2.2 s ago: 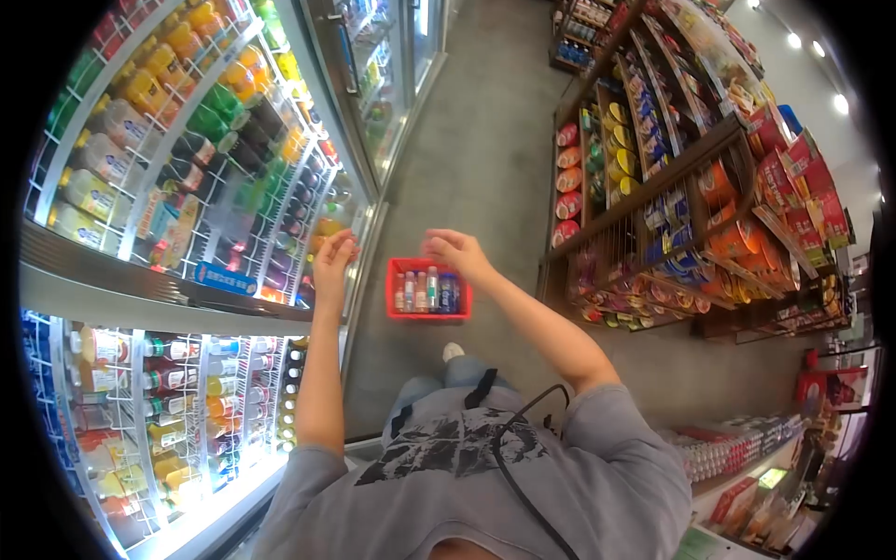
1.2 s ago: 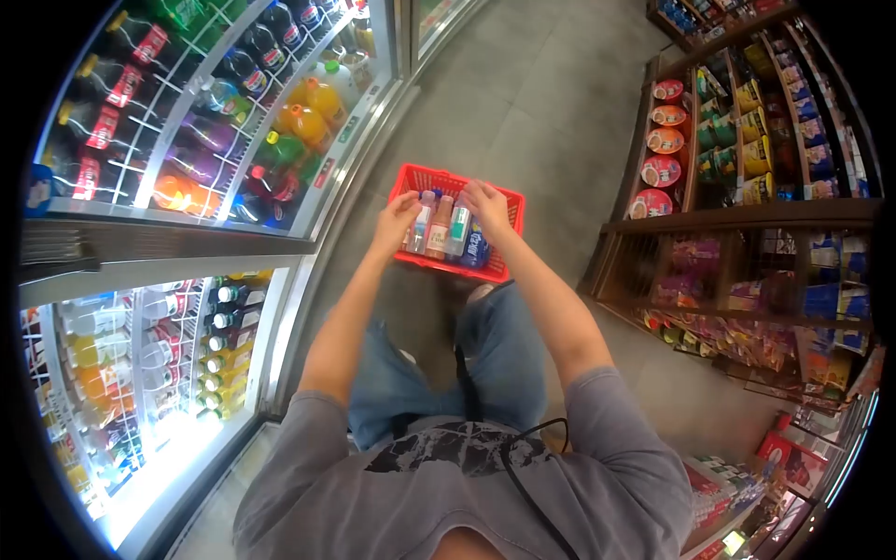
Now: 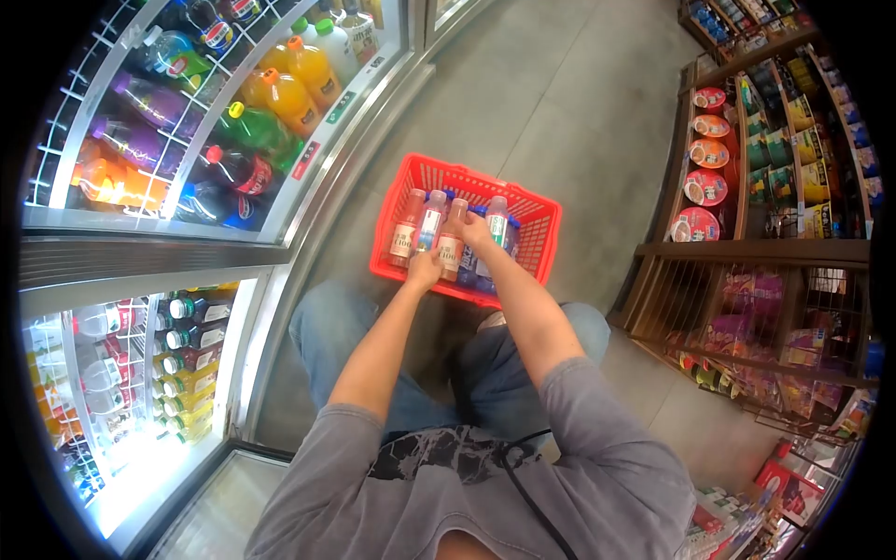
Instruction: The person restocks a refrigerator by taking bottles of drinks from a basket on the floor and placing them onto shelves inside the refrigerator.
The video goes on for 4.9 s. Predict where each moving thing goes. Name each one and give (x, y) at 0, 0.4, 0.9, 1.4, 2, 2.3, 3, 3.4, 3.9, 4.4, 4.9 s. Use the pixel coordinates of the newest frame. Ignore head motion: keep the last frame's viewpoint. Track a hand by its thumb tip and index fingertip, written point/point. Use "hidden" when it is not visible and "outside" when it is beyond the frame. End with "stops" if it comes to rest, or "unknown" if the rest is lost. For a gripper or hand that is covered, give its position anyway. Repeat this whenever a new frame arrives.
peach-colored C100 drink bottle: (452, 241) (453, 245) (457, 233) (464, 208) hidden hidden hidden hidden hidden hidden hidden
right hand: (455, 219)/(459, 212) (448, 218)/(452, 217) (462, 199)/(464, 197) (492, 173)/(480, 151) unknown

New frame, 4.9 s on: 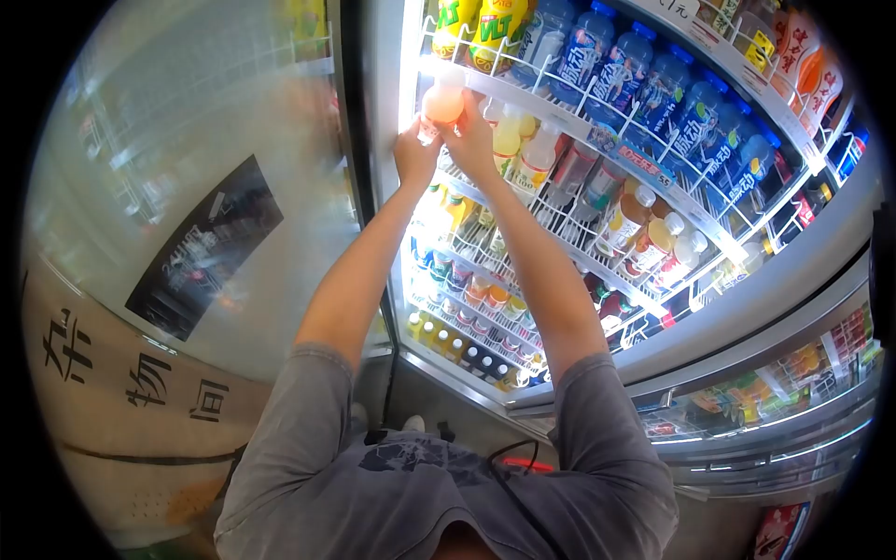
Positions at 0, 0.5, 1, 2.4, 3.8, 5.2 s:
left hand: (444, 132)/(425, 116) (438, 121)/(431, 115) (435, 131)/(420, 121) (633, 370)/(640, 367) (543, 475)/(544, 475) (508, 474)/(515, 468)
right hand: (433, 121)/(454, 90) (431, 112)/(449, 81) (433, 124)/(455, 106) (648, 425)/(654, 406) (555, 522)/(553, 518) (525, 469)/(524, 469)

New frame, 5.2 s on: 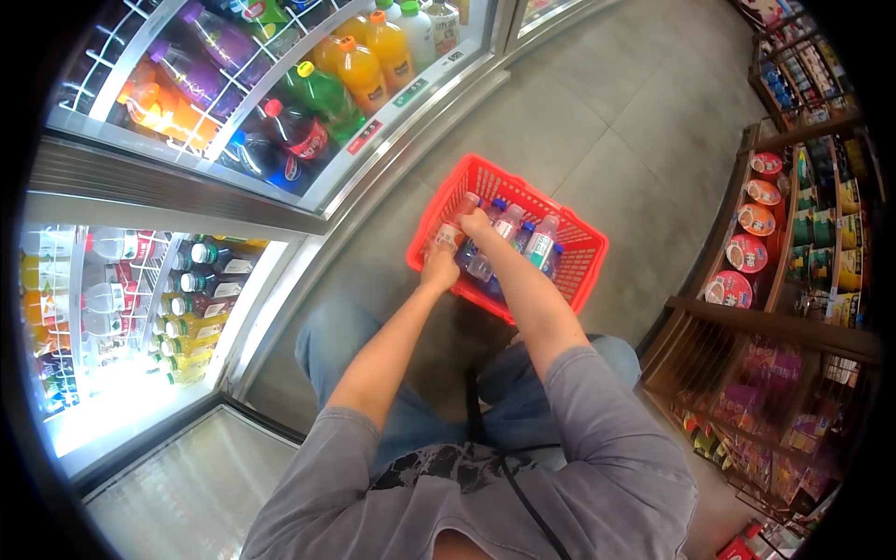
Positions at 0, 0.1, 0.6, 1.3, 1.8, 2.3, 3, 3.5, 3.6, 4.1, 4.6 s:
pink-red C100 drink bottle: (452, 230) (453, 228) (462, 229) (513, 199) (540, 245) hidden hidden hidden hidden hidden hidden
left hand: (450, 259)/(445, 238) (448, 257)/(439, 236) (457, 256)/(439, 238) (507, 246)/(498, 221) (521, 336)/(498, 288) unknown
right hand: (455, 216)/(459, 214) (455, 211)/(462, 212) (467, 209)/(468, 211) (528, 165)/(527, 165) (568, 189)/(548, 184) unknown

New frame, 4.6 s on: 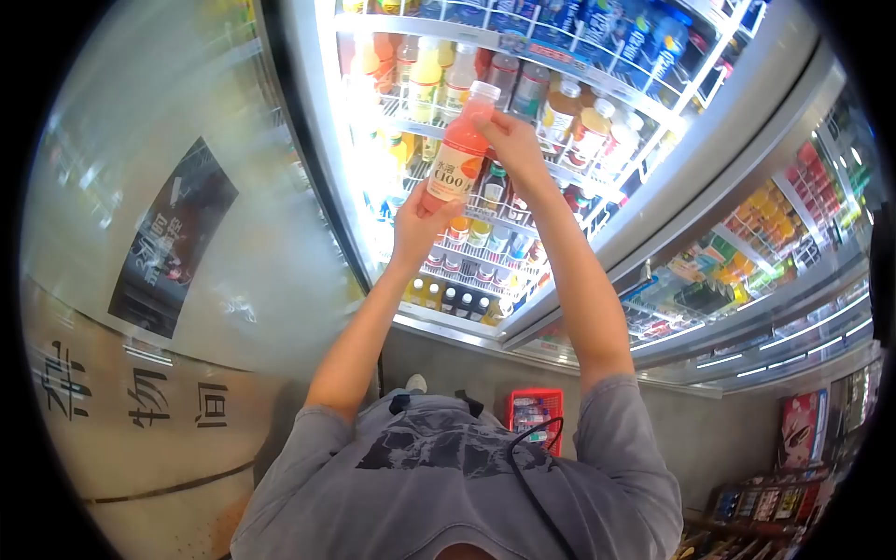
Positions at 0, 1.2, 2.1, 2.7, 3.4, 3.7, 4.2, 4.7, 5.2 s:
pink-red C100 drink bottle: (461, 150) (479, 136) (451, 75) (386, 64) (390, 59) (398, 69) stops
left hand: (457, 205)/(448, 181) (476, 173)/(462, 145) (449, 102)/(430, 77) (395, 83)/(378, 67) (389, 93)/(381, 79) (399, 116)/(396, 107) (563, 253)/(568, 249) (609, 404)/(611, 403) (559, 415)/(561, 413)
right hand: (477, 119)/(471, 117) (483, 128)/(494, 107) (451, 76)/(465, 52) (385, 65)/(391, 43) (382, 65)/(400, 49) (413, 110)/(418, 95) (606, 297)/(606, 284) (636, 449)/(635, 440) (575, 462)/(572, 458)

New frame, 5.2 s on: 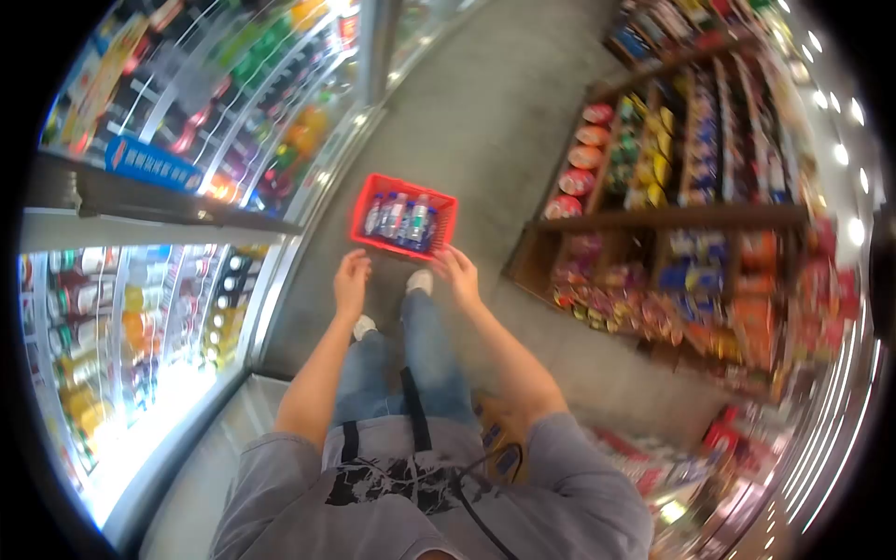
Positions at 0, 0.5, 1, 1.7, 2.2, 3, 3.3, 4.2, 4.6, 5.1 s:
clear bottle with teal and white label: (417, 220) (417, 220) (417, 220) (416, 216) (418, 209) (304, 260) (214, 334) hidden hidden hidden
left hand: (364, 261)/(364, 252) (375, 232)/(372, 226) (407, 235)/(402, 229) (417, 236)/(407, 229) (422, 236)/(404, 225) (347, 298)/(315, 260) (288, 343)/(238, 305) unknown
right hand: (447, 253)/(442, 247) (435, 214)/(432, 212) (432, 210)/(433, 212) (415, 217)/(420, 217) (420, 211)/(419, 207) (323, 271)/(312, 238) (247, 346)/(215, 300) unknown

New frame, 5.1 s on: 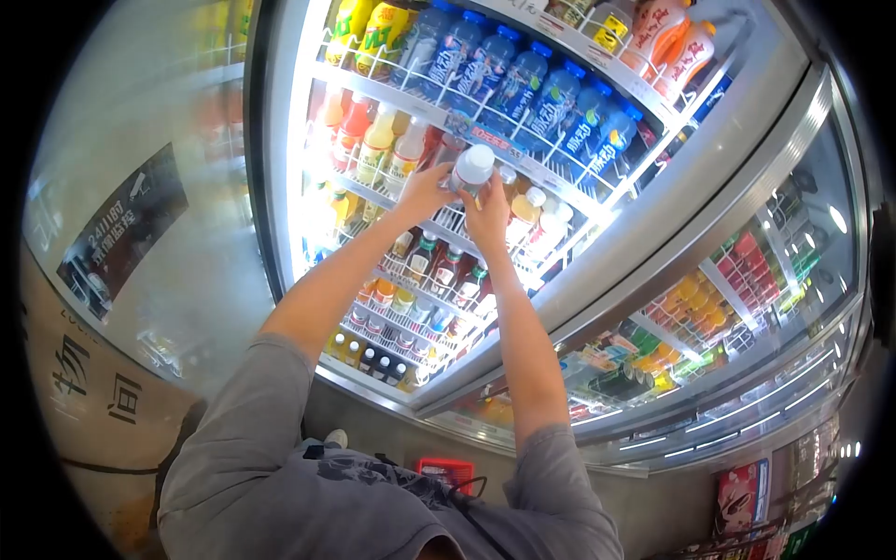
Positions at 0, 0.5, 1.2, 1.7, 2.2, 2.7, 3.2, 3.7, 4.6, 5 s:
left hand: (460, 196)/(456, 166) (455, 197)/(453, 177) (449, 203)/(447, 184) (485, 240)/(484, 229) (585, 429)/(593, 420) (533, 516)/(537, 513) (448, 477)/(448, 476) (458, 488)/(460, 484) (432, 494)/(437, 482) (435, 496)/(437, 486)
right hand: (462, 195)/(489, 166) (458, 195)/(485, 178) (454, 200)/(470, 188) (511, 275)/(521, 262) (603, 486)/(611, 471) (542, 558)/(546, 551) (480, 524)/(478, 521) (476, 512)/(472, 511) (450, 494)/(447, 497) (450, 493)/(448, 493)

